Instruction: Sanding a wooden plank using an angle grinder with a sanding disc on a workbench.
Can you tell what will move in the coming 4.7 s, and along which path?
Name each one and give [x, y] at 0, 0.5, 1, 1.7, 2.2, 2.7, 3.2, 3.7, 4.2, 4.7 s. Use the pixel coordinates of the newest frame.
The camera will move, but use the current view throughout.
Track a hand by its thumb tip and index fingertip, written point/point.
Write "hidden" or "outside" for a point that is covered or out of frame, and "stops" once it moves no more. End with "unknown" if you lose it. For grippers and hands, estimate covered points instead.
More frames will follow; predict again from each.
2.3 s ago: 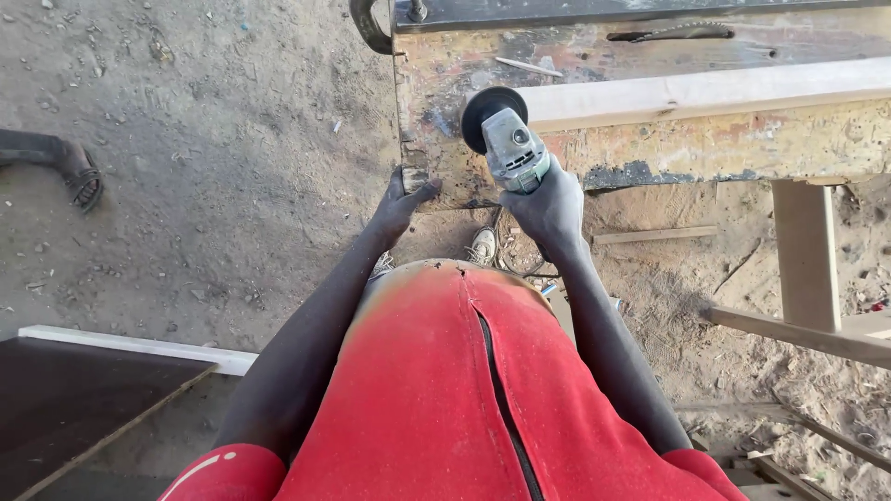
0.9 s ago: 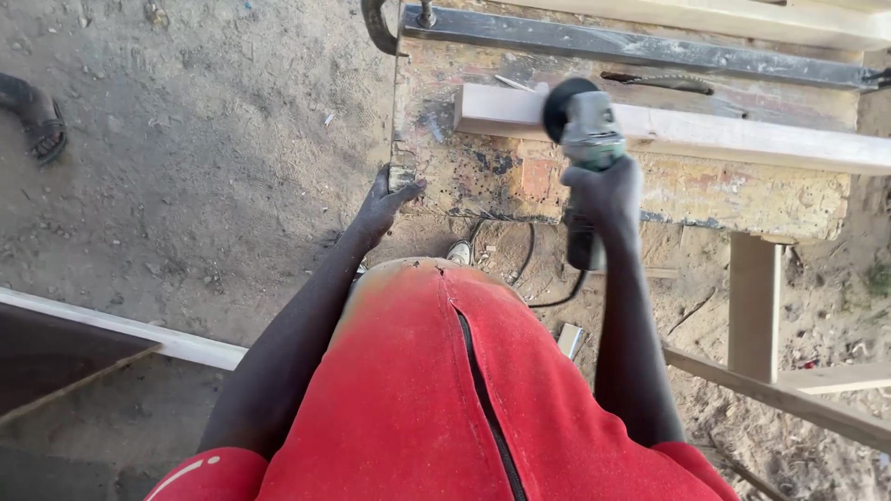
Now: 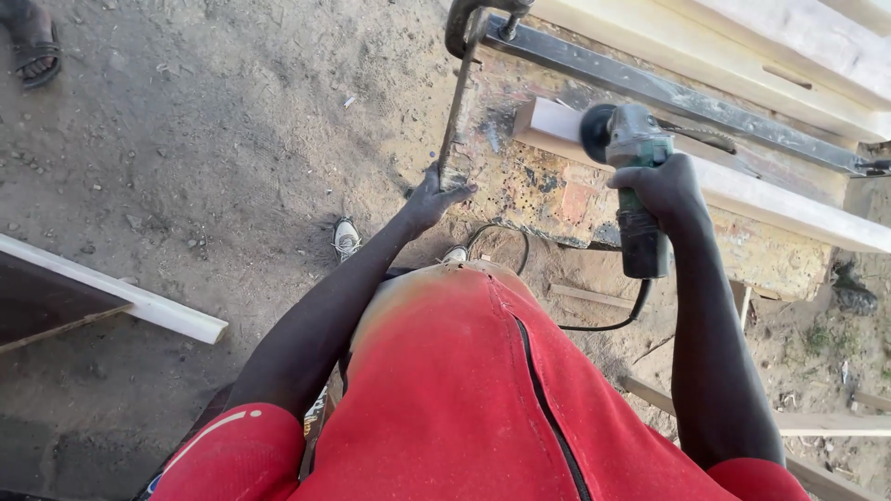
green and silver angle grinder: [638, 174] [628, 166] [600, 154] [579, 146] [706, 172] [616, 113] [724, 153] [615, 116] [689, 174] [611, 137]
right hand: [602, 183]/[624, 179] [591, 176]/[615, 173] [566, 166]/[585, 156] [539, 167]/[562, 156] [678, 178]/[669, 153] [588, 119]/[597, 121] [690, 155]/[698, 162] [588, 128]/[586, 118] [664, 175]/[675, 178] [583, 154]/[595, 144]

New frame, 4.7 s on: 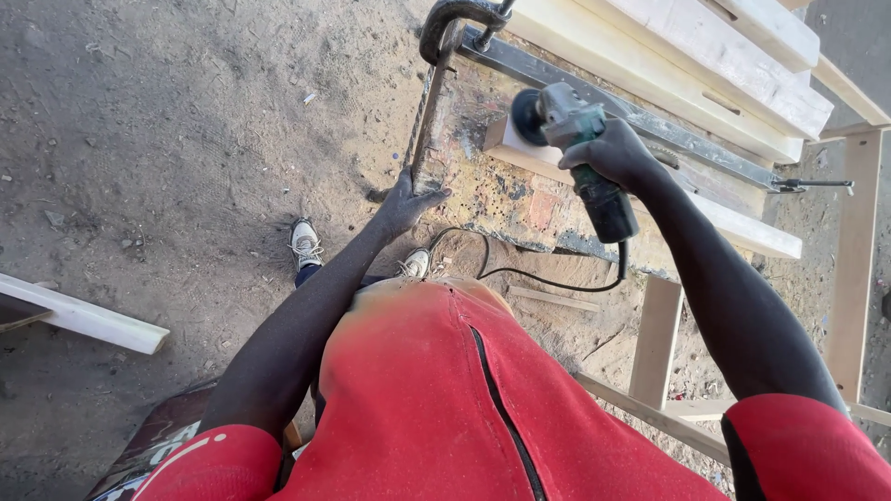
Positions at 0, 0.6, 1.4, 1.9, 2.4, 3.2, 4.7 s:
green and silver angle grinder: [583, 150] [660, 185] [578, 176] [588, 213] [579, 212] [611, 198] [692, 367]
pale wooden plank with mortise slots: [650, 191] [650, 191] [650, 191] [650, 191] [650, 191] [650, 191] [635, 220]
left hand: [450, 193]/[426, 174] [451, 196]/[418, 176] [445, 195]/[419, 176] [450, 199]/[423, 178] [464, 201]/[436, 190] [473, 201]/[448, 163] [577, 219]/[598, 182]
right hand: [558, 165]/[568, 156] [634, 190]/[643, 183] [555, 201]/[566, 186] [557, 231]/[574, 224] [552, 233]/[566, 227] [585, 209]/[593, 201] [675, 358]/[677, 360]

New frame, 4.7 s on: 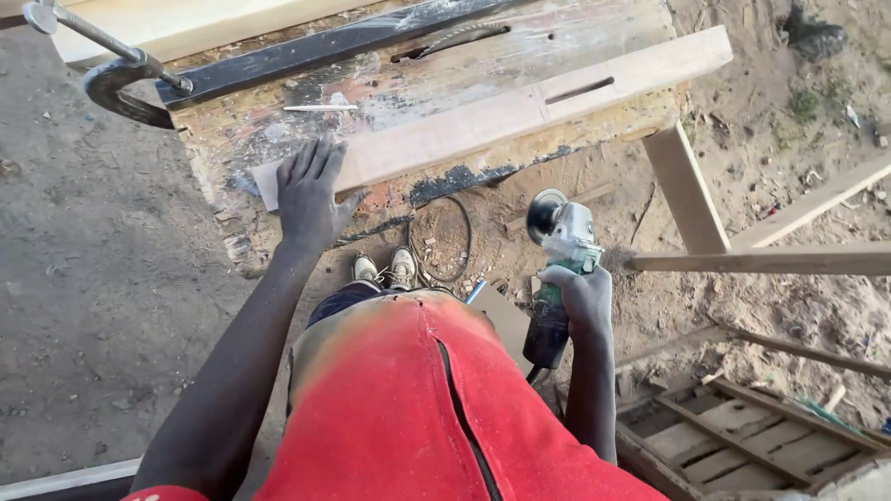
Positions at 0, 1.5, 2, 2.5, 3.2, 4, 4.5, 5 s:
green and silver angle grinder: [565, 271] [707, 46] [702, 46] [679, 40] [693, 26] [691, 72] [686, 67] [650, 50]
pale wooden plank with mortise slots: [498, 118] [387, 145] [389, 144] [377, 149] [380, 148] [382, 149] [374, 146] [376, 142]
left hand: [362, 196]/[343, 150] [495, 125]/[475, 74] [496, 117]/[482, 68] [481, 127]/[469, 77] [476, 126]/[469, 76] [480, 128]/[466, 83] [481, 132]/[456, 74] [485, 127]/[461, 65]
right hand: [537, 275]/[550, 271] [685, 70]/[690, 67] [677, 67]/[683, 63] [652, 62]/[661, 60] [668, 48]/[678, 46] [666, 90]/[676, 90] [671, 90]/[669, 85] [636, 77]/[633, 71]

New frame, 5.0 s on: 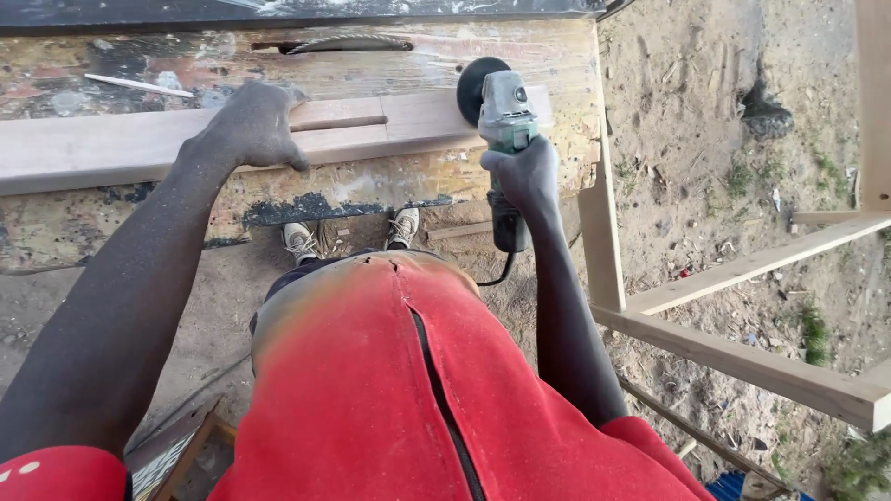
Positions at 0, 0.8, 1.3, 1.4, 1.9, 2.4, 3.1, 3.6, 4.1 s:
green and silver angle grinder: [508, 142] [557, 133] [508, 133] [537, 145] [502, 151] [579, 143] [568, 146] [498, 159] [556, 168]
pale wooden plank with mortise slots: [223, 142] [229, 144] [239, 156] [237, 164] [238, 169] [233, 168] [230, 153] [244, 160] [264, 168]
left hand: [313, 177]/[303, 93] [324, 173]/[311, 110] [315, 184]/[317, 121] [313, 180]/[311, 123] [318, 178]/[317, 134] [312, 174]/[311, 128] [326, 175]/[313, 109] [328, 184]/[337, 127] [354, 191]/[352, 133]
right hand: [488, 168]/[488, 159] [525, 152]/[541, 148] [476, 157]/[495, 146] [507, 167]/[522, 155] [470, 178]/[491, 168] [547, 158]/[561, 156] [541, 161]/[554, 157] [475, 182]/[488, 171] [525, 187]/[539, 180]

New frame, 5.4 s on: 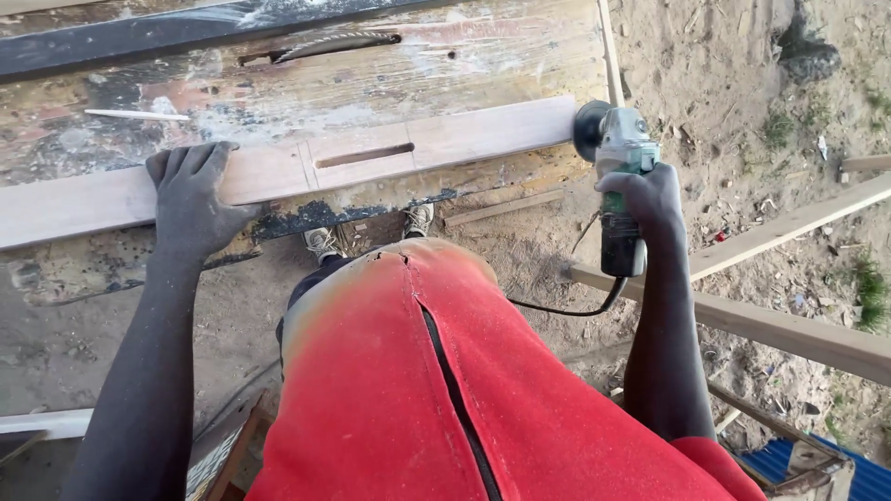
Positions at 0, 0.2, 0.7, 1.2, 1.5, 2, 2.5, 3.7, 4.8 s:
green and silver angle grinder: [624, 174] [615, 184] [615, 174] [524, 186] [566, 172] [513, 176] [549, 179] [469, 150] [425, 182]
pale wooden plank with mortise slots: [230, 177] [229, 174] [229, 176] [229, 173] [226, 176] [229, 176] [227, 174] [225, 170] [190, 176]
left hand: [261, 208]/[228, 147] [267, 208]/[225, 141] [267, 212]/[222, 141] [267, 207]/[220, 139] [260, 207]/[217, 139] [258, 205]/[220, 140] [265, 202]/[219, 136] [248, 204]/[215, 134] [240, 205]/[209, 142]
right hand: [600, 189]/[603, 180] [595, 203]/[595, 189] [594, 198]/[597, 183] [513, 212]/[509, 200] [545, 199]/[546, 182] [500, 205]/[498, 193] [533, 204]/[531, 195] [440, 172]/[454, 171] [402, 206]/[409, 192]

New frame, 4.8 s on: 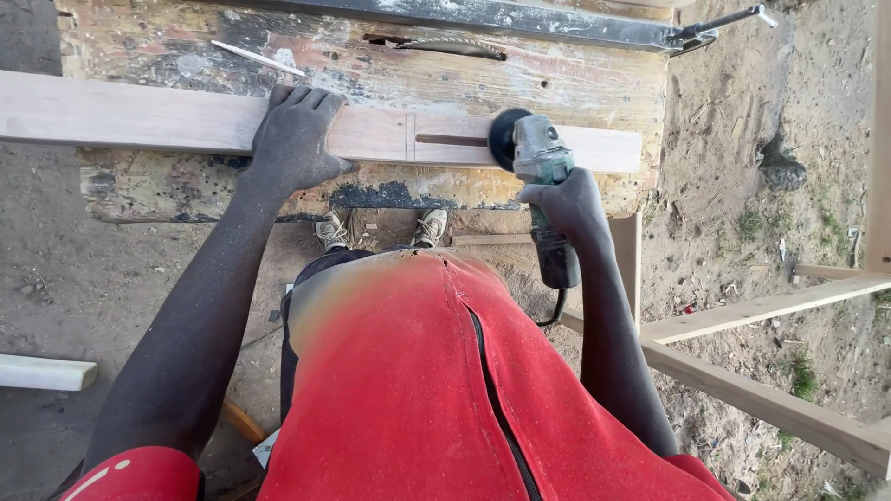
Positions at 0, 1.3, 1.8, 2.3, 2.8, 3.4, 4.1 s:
green and silver angle grinder: [544, 182] [546, 184] [535, 169] [516, 163] [538, 163] [600, 180] [668, 189]
pale wooden plank with mortise slots: [313, 128] [306, 126] [309, 129] [306, 129] [305, 128] [307, 144] [319, 148]
left hand: [347, 166]/[340, 102] [351, 169]/[336, 99] [349, 174]/[335, 104] [349, 172]/[336, 103] [357, 171]/[335, 105] [339, 172]/[342, 121] [341, 174]/[347, 128]
right hand: [520, 198]/[522, 189] [521, 199]/[525, 183] [511, 184]/[516, 174] [492, 178]/[500, 169] [513, 177]/[525, 166] [566, 187]/[584, 186] [644, 193]/[660, 196]

